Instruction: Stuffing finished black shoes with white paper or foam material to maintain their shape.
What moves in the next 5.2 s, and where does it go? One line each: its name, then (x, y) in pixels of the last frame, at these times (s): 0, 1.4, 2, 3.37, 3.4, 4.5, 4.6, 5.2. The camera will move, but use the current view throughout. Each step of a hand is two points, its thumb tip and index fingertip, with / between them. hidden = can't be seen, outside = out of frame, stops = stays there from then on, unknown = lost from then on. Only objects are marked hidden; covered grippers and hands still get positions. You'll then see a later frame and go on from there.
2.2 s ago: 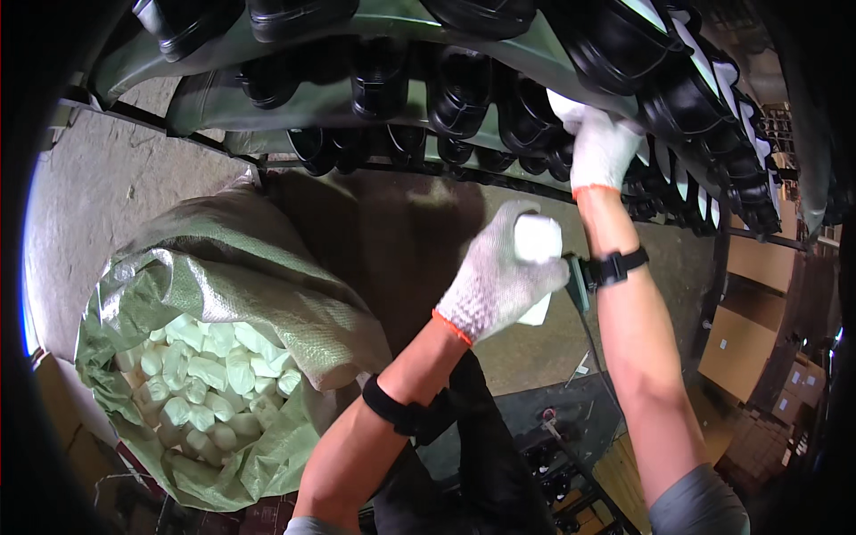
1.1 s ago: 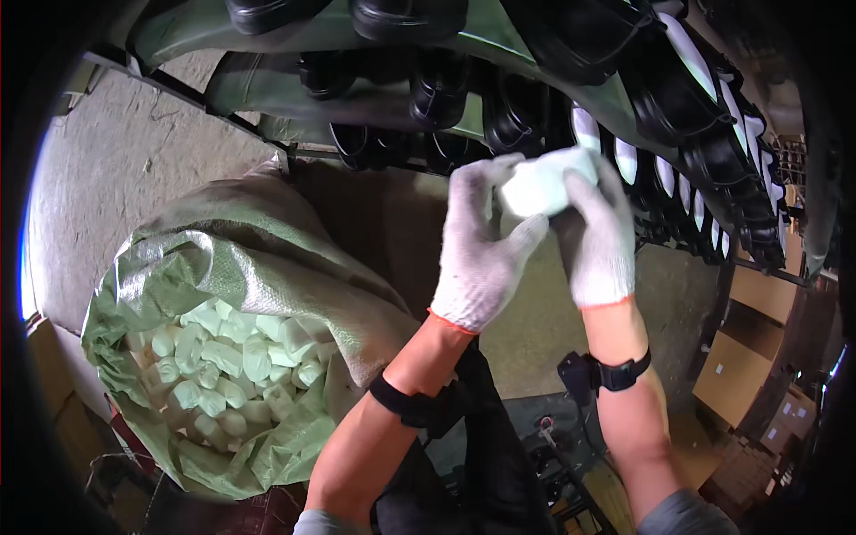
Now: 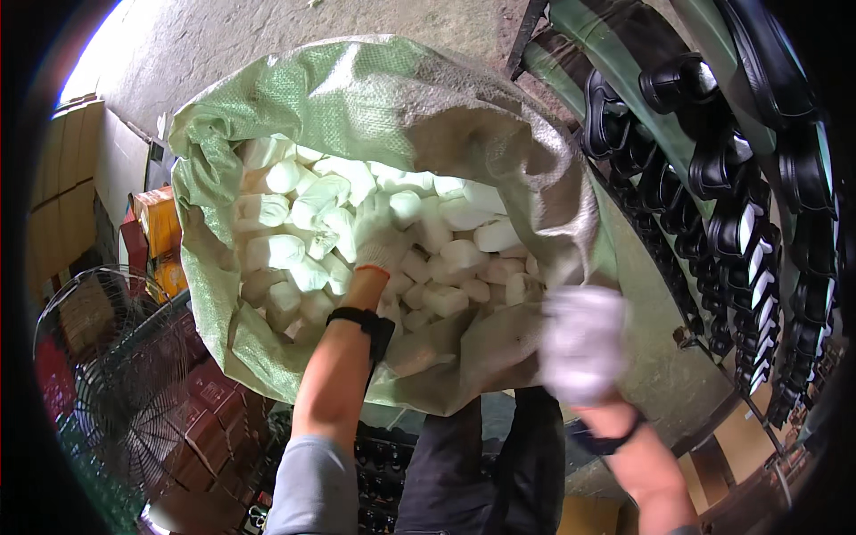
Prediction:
white paper shoe stuffer: hidden (571, 253) (657, 204) (687, 113) (693, 110) stops
left hand: (404, 227)/(385, 197) (580, 295)/(562, 209) (659, 205)/(628, 165) (645, 269)/(667, 234) (620, 288)/(638, 257) (389, 289)/(375, 254) (390, 288)/(374, 255) (400, 270)/(383, 239)
right hand: (563, 313)/(566, 284) (725, 156)/(736, 155) (677, 240)/(691, 177) (689, 96)/(692, 96) (694, 95)/(697, 94) (380, 266)/(378, 264) (380, 296)/(370, 284) (621, 132)/(641, 133)

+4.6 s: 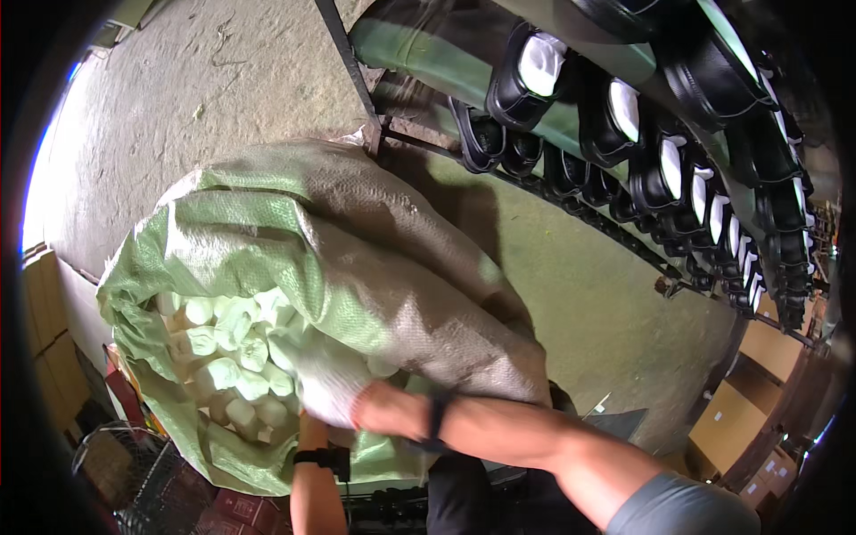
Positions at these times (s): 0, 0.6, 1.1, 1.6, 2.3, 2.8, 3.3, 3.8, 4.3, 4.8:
white paper shoe stuffer: hidden (505, 116) (483, 116) (479, 106) (498, 114) stops
white paper shoe stuffer: hidden hidden hidden hidden hidden hidden (586, 252) (531, 121) (532, 115) (533, 108)
white paper shoe stuffer: hidden hidden hidden hidden hidden hidden hidden (285, 415) (574, 212) (522, 213)
white paper shoe stuffer: hidden hidden hidden hidden hidden hidden hidden hidden (538, 243) (493, 244)
left hand: (341, 365)/(316, 339) (338, 348)/(316, 322) (334, 346)/(309, 325) (335, 344)/(312, 321) (346, 347)/(329, 318) (344, 344)/(330, 318) (344, 330)/(336, 311) (299, 405)/(254, 383) (573, 211)/(548, 203) (529, 221)/(506, 213)
right hand: (318, 385)/(309, 375) (501, 124)/(523, 115) (477, 115)/(487, 117) (478, 110)/(487, 105) (527, 144)/(515, 123) (375, 365)/(350, 353) (599, 258)/(595, 231) (549, 118)/(547, 111) (505, 117)/(508, 101) (522, 109)/(524, 100)

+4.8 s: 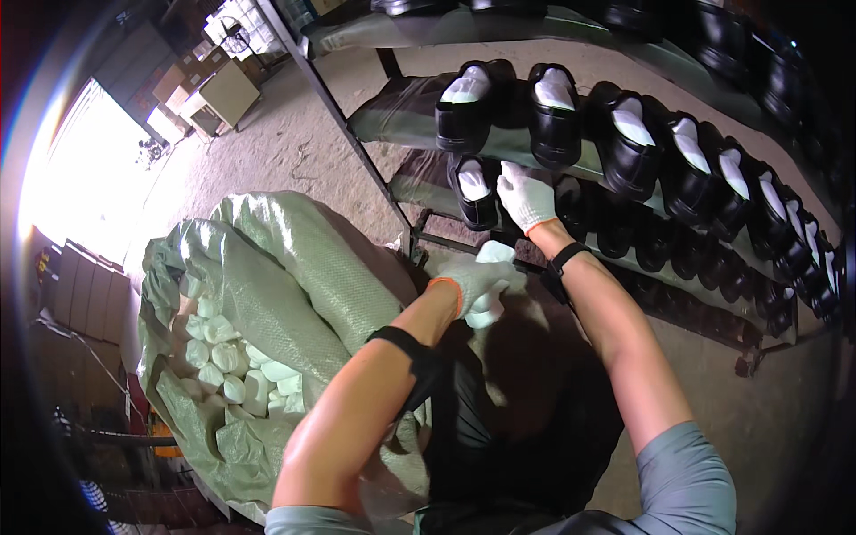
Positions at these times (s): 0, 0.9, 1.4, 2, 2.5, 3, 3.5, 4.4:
white paper shoe stuffer: (510, 174) (523, 185) (516, 186) stops
white paper shoe stuffer: (495, 257) (497, 247) (516, 252) (564, 202) (564, 200) (623, 195) (569, 202) (569, 202)
white paper shoe stuffer: (483, 309) (507, 290) (512, 273) (518, 253) (522, 255) (578, 271) (608, 250) (623, 195)
left hand: (513, 274)/(497, 278) (509, 244)/(512, 255) (530, 276)/(500, 249) (543, 289)/(539, 274) (537, 278)/(532, 267) (554, 266)/(545, 251) (606, 274)/(590, 246) (239, 360)/(226, 338)
right hand: (501, 179)/(503, 172) (517, 178)/(522, 178) (520, 201)/(523, 200) (565, 193)/(560, 187) (562, 183)/(567, 191) (589, 186)/(586, 191) (620, 246)/(628, 224) (616, 190)/(623, 187)

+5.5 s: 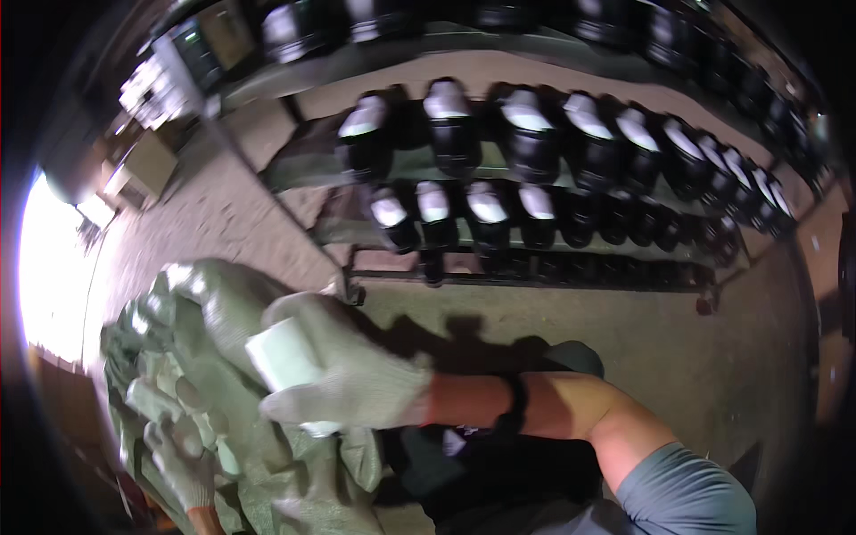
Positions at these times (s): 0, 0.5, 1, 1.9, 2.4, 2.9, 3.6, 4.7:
white paper shoe stuffer: (288, 364) (611, 206) (569, 204) (590, 204) stops
white paper shoe stuffer: hidden (581, 262) (567, 272) (646, 243) (611, 208) (608, 206) (630, 208) (630, 208)
white paper shoe stuffer: hidden hidden (568, 315) (640, 294) (614, 317) (610, 311) (651, 275) (644, 223)
white paper shoe stuffer: hidden (557, 344) hidden hidden hidden hidden (636, 303) (639, 296)
left hand: (201, 451)/(164, 418) (542, 367)/(562, 304) (558, 336)/(560, 286) (628, 299)/(623, 265) (602, 331)/(604, 301) (597, 322)/(599, 297) (642, 317)/(641, 274) (626, 306)/(627, 289)
right hand: (290, 402)/(279, 331) (611, 198)/(620, 192) (560, 197)/(561, 186) (654, 247)/(658, 224) (608, 195)/(612, 207) (600, 193)/(606, 195) (646, 285)/(642, 269) (631, 195)/(630, 193)

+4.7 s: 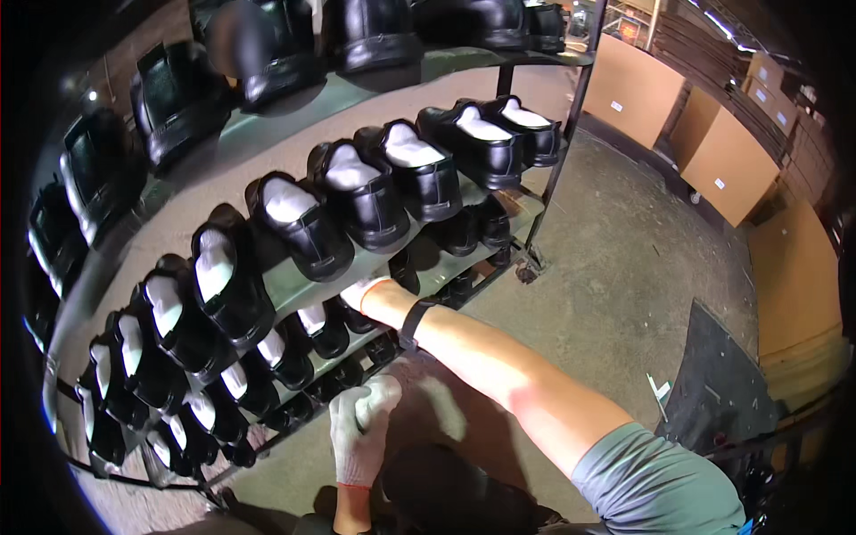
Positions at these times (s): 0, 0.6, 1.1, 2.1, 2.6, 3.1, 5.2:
white paper shoe stuffer: (380, 396) (390, 375) (410, 372) (401, 241) hidden hidden (384, 265)
left hand: (373, 418)/(360, 403) (353, 378)/(387, 377) (361, 351)/(408, 377) (359, 462)/(348, 471) unknown
right hand: (319, 279)/(324, 271) (398, 402)/(395, 335) (425, 385)/(392, 353) (398, 236)/(392, 227) (400, 228)/(398, 216) (311, 295)/(315, 269) (478, 208)/(478, 191)

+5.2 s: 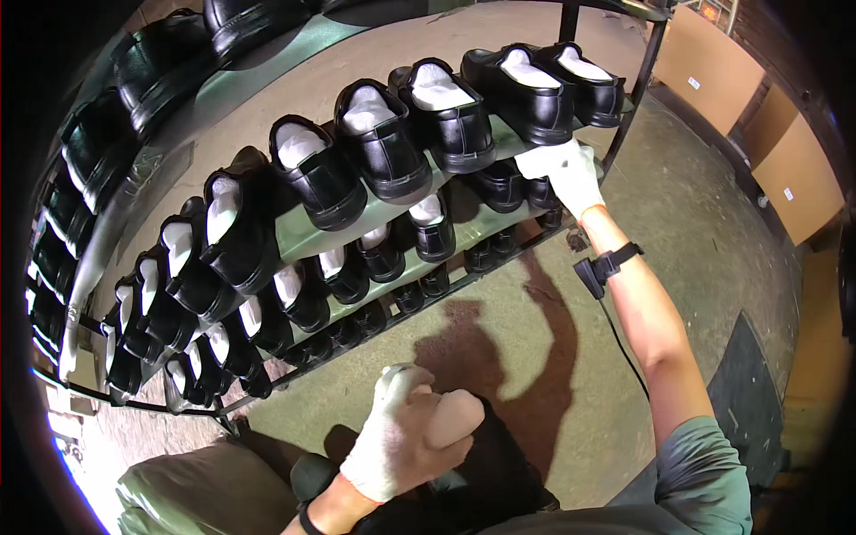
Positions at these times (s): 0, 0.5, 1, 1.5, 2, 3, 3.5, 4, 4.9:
white paper shoe stuffer: (538, 162) (511, 166) (502, 174) stops
white paper shoe stuffer: hidden hidden hidden (439, 323) (543, 255) (544, 158) stops
white paper shoe stuffer: (453, 417) (462, 387) (455, 367) (388, 347) (519, 337) (484, 342) (466, 326) (512, 313) (562, 195)
left hand: (462, 445)/(444, 406) (472, 409)/(453, 377) (468, 387)/(447, 355) (351, 336)/(393, 308) (528, 365)/(529, 324) (500, 359)/(487, 327) (480, 339)/(469, 324) (511, 337)/(501, 310) (540, 257)/(536, 234)
right hand: (546, 158)/(549, 139) (489, 160)/(497, 152) (483, 156)/(490, 146) (499, 190)/(497, 161) (559, 240)/(546, 221) (533, 159)/(538, 149) (538, 158)/(540, 156) (507, 317)/(515, 290) (555, 184)/(559, 181)

